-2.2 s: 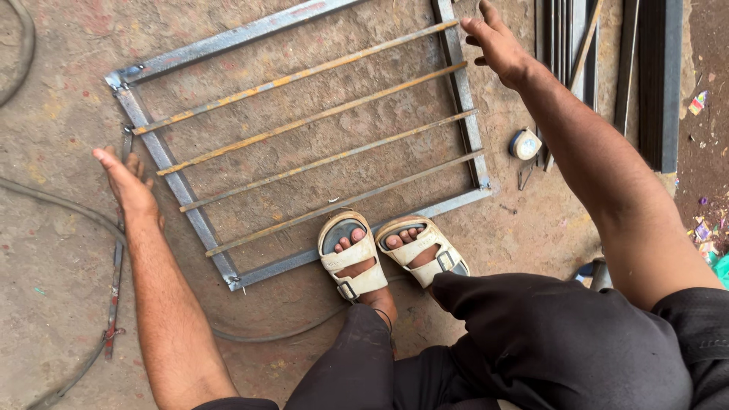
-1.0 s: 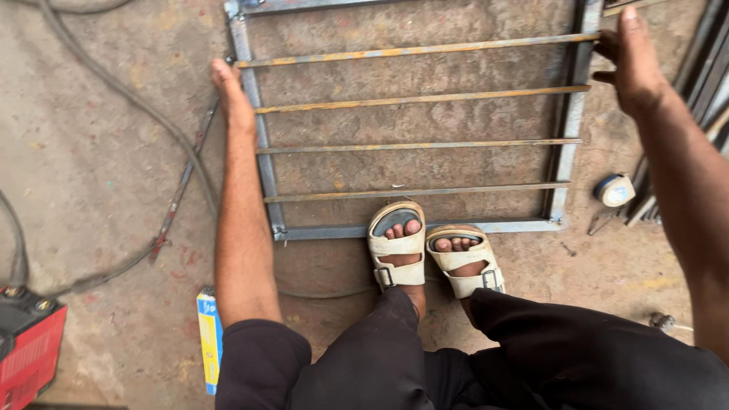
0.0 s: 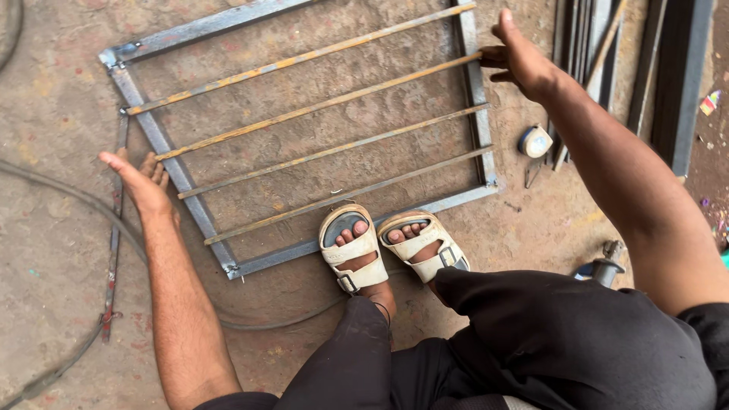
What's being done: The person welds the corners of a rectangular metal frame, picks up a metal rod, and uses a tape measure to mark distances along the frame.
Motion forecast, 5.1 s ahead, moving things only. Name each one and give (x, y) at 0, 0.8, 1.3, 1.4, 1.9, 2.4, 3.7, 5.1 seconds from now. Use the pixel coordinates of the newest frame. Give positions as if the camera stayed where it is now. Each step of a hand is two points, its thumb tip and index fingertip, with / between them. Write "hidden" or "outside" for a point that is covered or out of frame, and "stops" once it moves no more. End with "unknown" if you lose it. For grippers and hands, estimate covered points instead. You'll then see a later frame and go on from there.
thin rusty metal rod: (349, 195) (349, 195) (349, 195) (349, 195) (357, 189) (344, 187) (368, 186) (362, 187)
blue and white tape measure: (535, 142) (535, 142) (535, 142) (535, 142) (531, 144) (527, 146) (480, 254) (469, 245)
left hand: (106, 161)/(120, 151) (165, 180)/(162, 178) (166, 180)/(163, 175) (166, 183)/(160, 178) (173, 215)/(176, 211) (140, 162)/(124, 146) (431, 162)/(430, 166) (409, 157)/(400, 154)
right hand: (510, 15)/(493, 26) (509, 65)/(500, 68) (510, 67)/(501, 72) (512, 69)/(504, 73) (509, 98)/(503, 115) (520, 155)/(510, 127) (461, 255)/(464, 231) (455, 250)/(453, 235)

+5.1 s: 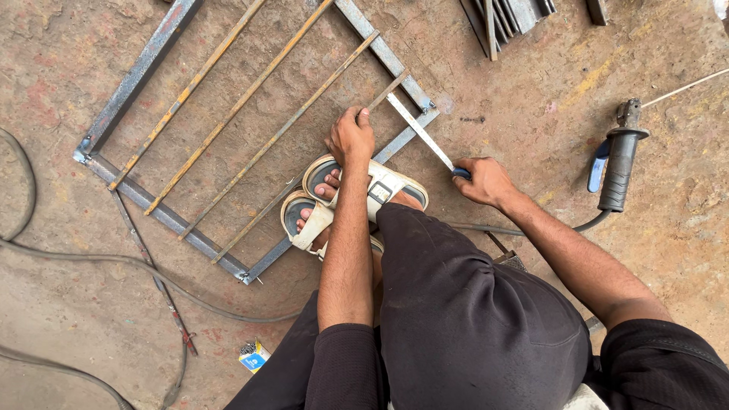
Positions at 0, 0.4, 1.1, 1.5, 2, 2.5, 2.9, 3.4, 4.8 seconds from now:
thin rusty metal rod: (243, 100) (243, 100) (243, 100) (243, 100) (243, 100) (243, 100) (243, 100) (243, 100) (251, 113)
thin rusty metal rod: (279, 134) (279, 134) (279, 134) (285, 144) (286, 143) (288, 143) (289, 143) (289, 144) (292, 148)
blue and white tape measure: (465, 173) (465, 173) (478, 174) (460, 157) (456, 152) (457, 152) (457, 153) (458, 154) (454, 143)
left hand: (365, 110)/(360, 109) (365, 110)/(361, 111) (355, 101)/(346, 95) (332, 99)/(322, 95) (327, 102)/(320, 102) (327, 102)/(321, 103) (328, 103)/(322, 105) (328, 104)/(324, 106) (305, 89)/(283, 76)
right hand: (458, 181)/(457, 164) (459, 182)/(457, 166) (466, 179)/(465, 164) (455, 165)/(453, 148) (452, 161)/(449, 145) (452, 161)/(450, 145) (453, 163)/(451, 146) (452, 162)/(451, 146) (448, 153)/(446, 138)

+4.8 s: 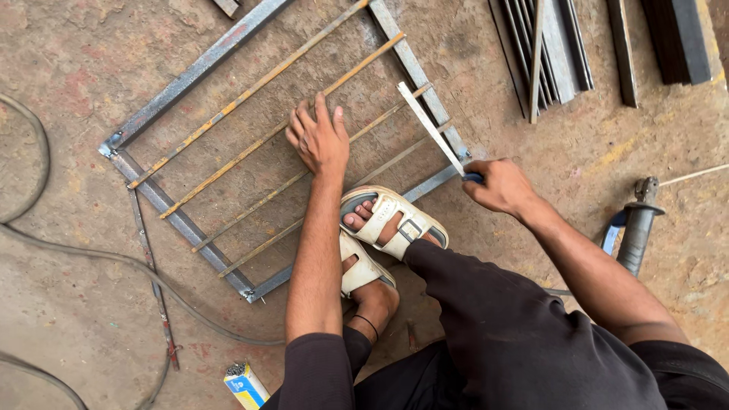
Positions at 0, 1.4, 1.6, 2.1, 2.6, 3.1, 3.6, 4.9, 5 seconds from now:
blue and white tape measure: (476, 178) (456, 148) (456, 149) (437, 121) (426, 114) (427, 113) (428, 113) (399, 70) (400, 71)
left hand: (338, 109)/(318, 94) (317, 97)/(313, 98) (318, 98)/(314, 99) (305, 67)/(287, 53) (301, 63)/(293, 56) (300, 63)/(293, 58) (301, 64)/(294, 58) (303, 69)/(297, 62) (303, 70)/(297, 63)
right hand: (471, 186)/(467, 171) (452, 157)/(453, 141) (453, 158)/(454, 142) (429, 128)/(430, 116) (422, 120)/(425, 108) (425, 122)/(427, 108) (423, 120)/(425, 108) (391, 70)/(396, 63) (394, 72)/(397, 66)

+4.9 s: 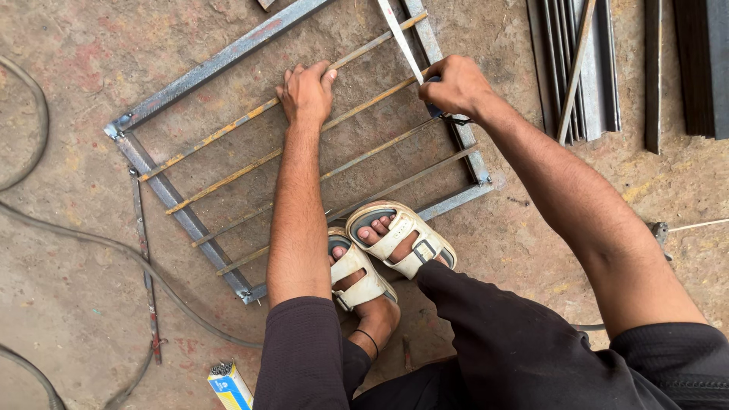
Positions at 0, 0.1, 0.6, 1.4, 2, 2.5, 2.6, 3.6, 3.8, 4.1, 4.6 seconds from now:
thin rusty metal rod: (346, 210) (346, 210) (346, 210) (361, 198) (356, 202) (354, 203) (354, 204) (355, 205) (355, 204) (355, 205) (360, 210)
blue and white tape measure: (435, 91) (436, 92) (471, 120) (498, 241) (499, 238) (497, 239) (497, 240) (498, 240) (498, 240) (498, 240) (508, 244)
left hand: (333, 74)/(326, 65) (333, 75)/(326, 66) (360, 87)/(337, 68) (429, 164)/(424, 155) (424, 166)/(419, 158) (421, 167)/(417, 159) (421, 168)/(416, 159) (421, 169)/(416, 161) (421, 169)/(416, 162) (421, 169)/(416, 161) (412, 158)/(402, 145)
right hand: (428, 91)/(431, 83) (431, 93)/(432, 86) (464, 126)/(463, 111) (493, 246)/(493, 232) (494, 243)/(496, 230) (492, 245)/(492, 230) (492, 245)/(492, 230) (493, 246)/(492, 232) (493, 246)/(492, 232) (493, 245)/(492, 233) (503, 249)/(500, 235)

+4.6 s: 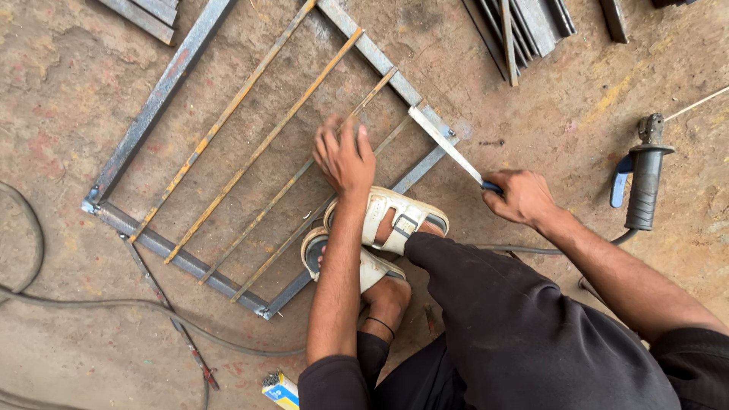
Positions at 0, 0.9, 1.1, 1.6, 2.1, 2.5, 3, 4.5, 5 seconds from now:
blue and white tape measure: (493, 188) (473, 162) (472, 161) (473, 161) (475, 161) (481, 163) (443, 134) (442, 125) (441, 124)
left hand: (364, 130)/(353, 120) (347, 112)/(343, 109) (347, 111)/(342, 108) (347, 112)/(342, 109) (347, 112)/(342, 110) (341, 106)/(333, 103) (301, 92)/(298, 90) stops
right hand: (489, 195)/(485, 181) (469, 169)/(466, 154) (468, 169)/(464, 154) (468, 169)/(465, 154) (469, 169)/(466, 154) (477, 168)/(471, 154) (443, 144)/(439, 130) (440, 135)/(437, 120) (439, 134)/(435, 119)

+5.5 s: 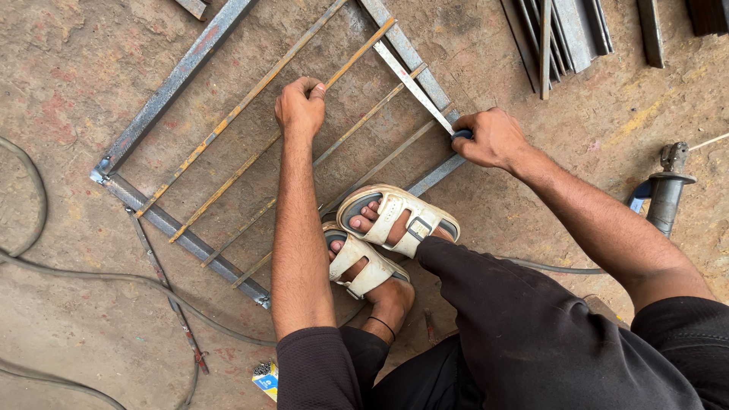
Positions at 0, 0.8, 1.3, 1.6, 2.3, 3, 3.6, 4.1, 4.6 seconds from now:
blue and white tape measure: (464, 136) (464, 134) (462, 133) (464, 134) (443, 114) (439, 101) stops
left hand: (322, 86)/(319, 87) (322, 86)/(320, 88) (322, 86)/(319, 88) (324, 85)/(321, 88) (302, 72)/(283, 56) (291, 72)/(283, 62) stops
right hand: (462, 145)/(458, 129) (461, 142)/(458, 128) (461, 143)/(458, 127) (463, 144)/(460, 128) (441, 124)/(441, 111) (438, 111)/(434, 95) stops

